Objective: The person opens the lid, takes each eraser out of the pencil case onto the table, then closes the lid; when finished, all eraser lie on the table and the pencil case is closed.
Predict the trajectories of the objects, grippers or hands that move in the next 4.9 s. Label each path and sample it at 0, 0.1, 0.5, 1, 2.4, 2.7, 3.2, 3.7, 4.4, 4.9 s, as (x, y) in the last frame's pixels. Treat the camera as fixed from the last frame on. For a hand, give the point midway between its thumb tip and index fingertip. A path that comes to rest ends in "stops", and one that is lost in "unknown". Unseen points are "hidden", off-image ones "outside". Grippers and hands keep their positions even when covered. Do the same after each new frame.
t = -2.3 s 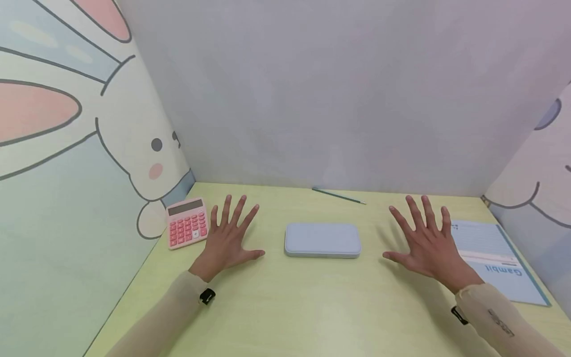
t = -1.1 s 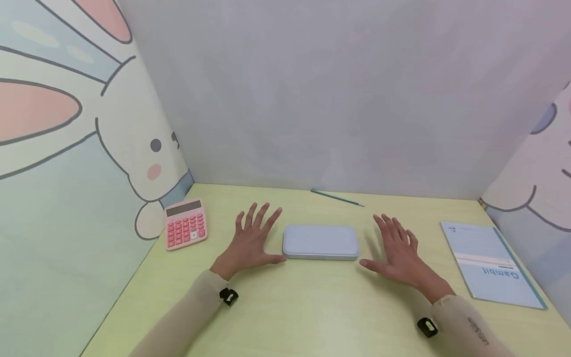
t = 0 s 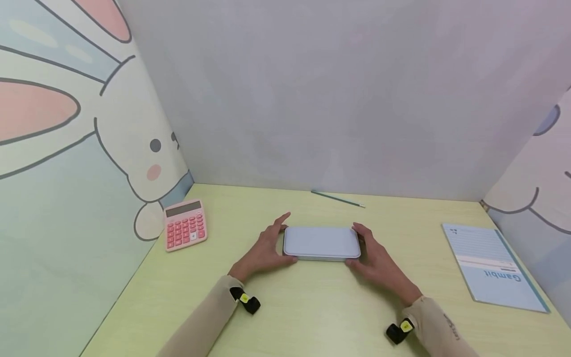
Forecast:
left hand: (293, 239) (294, 238) (300, 239) (307, 243) (293, 234) (294, 234) (295, 236) stops
right hand: (353, 246) (353, 246) (348, 247) (344, 248) (359, 215) (359, 213) (360, 214) (357, 218) (345, 236) (340, 242)

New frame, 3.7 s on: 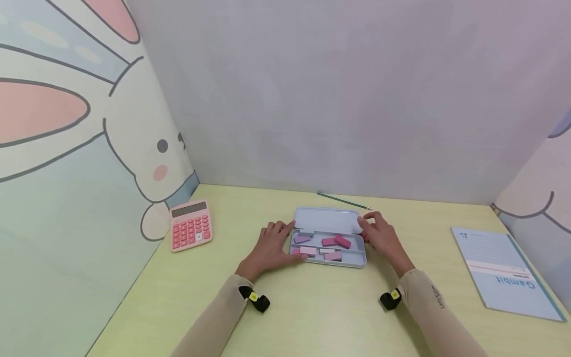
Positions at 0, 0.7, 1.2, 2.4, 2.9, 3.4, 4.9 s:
dark pink eraser: (343, 241) (343, 241) (342, 239) (353, 233) (367, 231) (373, 233) (374, 236)
right hand: (364, 220) (352, 239) (347, 245) (356, 239) (370, 237) (377, 239) (328, 224)

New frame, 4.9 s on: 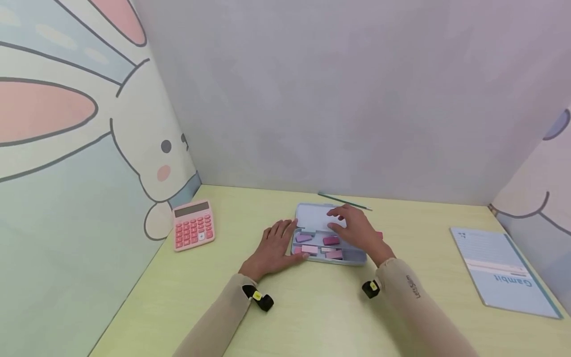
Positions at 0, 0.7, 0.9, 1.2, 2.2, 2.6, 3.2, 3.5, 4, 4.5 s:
light blue eraser: (307, 233) (307, 233) (306, 234) (307, 233) (326, 227) (360, 226) (391, 232) (395, 236) (396, 235) hidden
right hand: (330, 223) (309, 231) (310, 234) (310, 237) (327, 230) (365, 230) (398, 237) (403, 241) (400, 239) (374, 231)

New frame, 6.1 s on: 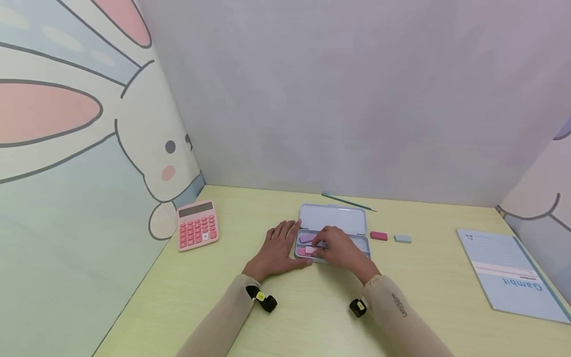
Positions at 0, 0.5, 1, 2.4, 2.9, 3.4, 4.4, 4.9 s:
pale pink eraser: (311, 250) (312, 247) (334, 242) (377, 246) (379, 247) stops
pink eraser: (339, 256) (339, 256) (339, 256) (339, 256) (339, 256) (339, 256) (352, 250) (388, 244)
right hand: (314, 254) (314, 252) (337, 246) (383, 250) (365, 249) (345, 258) (360, 253) (397, 248)

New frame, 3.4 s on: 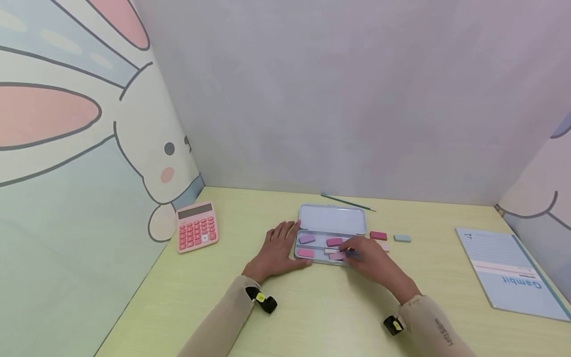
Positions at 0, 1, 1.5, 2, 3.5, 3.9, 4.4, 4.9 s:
pink eraser: (337, 256) (351, 250) (387, 244) (406, 249) hidden hidden (407, 251) (407, 251)
right hand: (345, 258) (359, 253) (396, 247) (418, 253) (386, 240) (359, 237) (339, 243) (337, 244)

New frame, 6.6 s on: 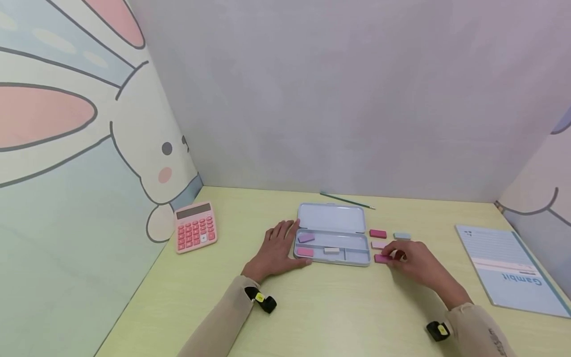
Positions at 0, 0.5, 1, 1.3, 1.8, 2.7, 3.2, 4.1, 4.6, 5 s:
white eraser: (331, 250) (331, 250) (331, 250) (331, 250) (330, 249) (330, 251) (354, 245) (408, 265) (407, 262) hidden
right hand: (387, 263) (379, 256) (353, 250) (338, 254) (334, 255) (334, 255) (360, 247) (415, 267) (415, 261) (400, 252)

